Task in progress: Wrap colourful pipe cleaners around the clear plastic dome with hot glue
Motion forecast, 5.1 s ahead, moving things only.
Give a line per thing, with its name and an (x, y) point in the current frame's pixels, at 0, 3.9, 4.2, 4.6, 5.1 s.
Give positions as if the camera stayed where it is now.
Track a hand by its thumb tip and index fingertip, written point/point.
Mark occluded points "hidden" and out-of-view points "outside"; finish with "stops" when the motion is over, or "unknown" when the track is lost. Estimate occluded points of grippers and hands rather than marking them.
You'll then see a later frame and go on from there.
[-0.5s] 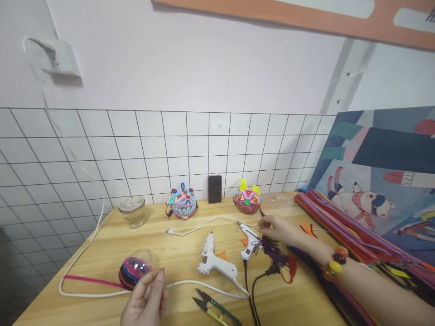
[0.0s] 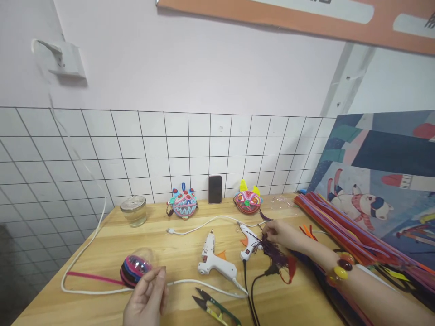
clear plastic dome wrapped with pipe cleaners: (138, 268) (138, 268) (138, 268) (154, 248) (157, 251)
left hand: (168, 273)/(162, 270) (137, 272)/(128, 267) (144, 273)/(130, 253) (158, 260)/(152, 236) (168, 257)/(156, 241)

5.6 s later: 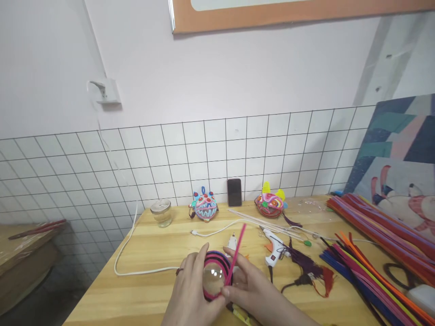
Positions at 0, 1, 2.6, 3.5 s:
clear plastic dome wrapped with pipe cleaners: (215, 274) (211, 275) (190, 268) (196, 266)
left hand: (219, 287)/(208, 245) (212, 287)/(200, 251) (175, 268)/(183, 248) (196, 278)/(175, 250)
right hand: (221, 291)/(217, 249) (221, 296)/(212, 259) (255, 256)/(245, 234) unknown

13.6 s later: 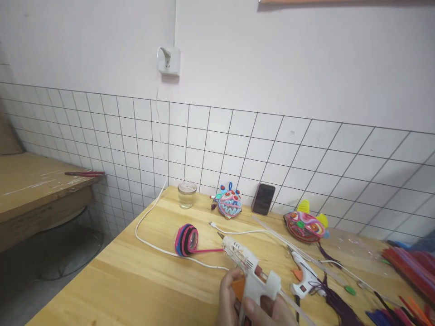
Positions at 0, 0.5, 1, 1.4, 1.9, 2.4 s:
clear plastic dome wrapped with pipe cleaners: (186, 241) (186, 241) (186, 241) (186, 241) (198, 242) (219, 263)
large white hot glue gun: (251, 272) (260, 282) (282, 268) (267, 276) (274, 272) (282, 267)
long translucent glue stick: hidden hidden (345, 313) (344, 317) (349, 315) (355, 312)
left hand: (242, 288)/(241, 272) (241, 292)/(248, 271) (208, 252)/(191, 230) (194, 239)/(177, 225) (196, 238)/(198, 234) (212, 251)/(220, 245)

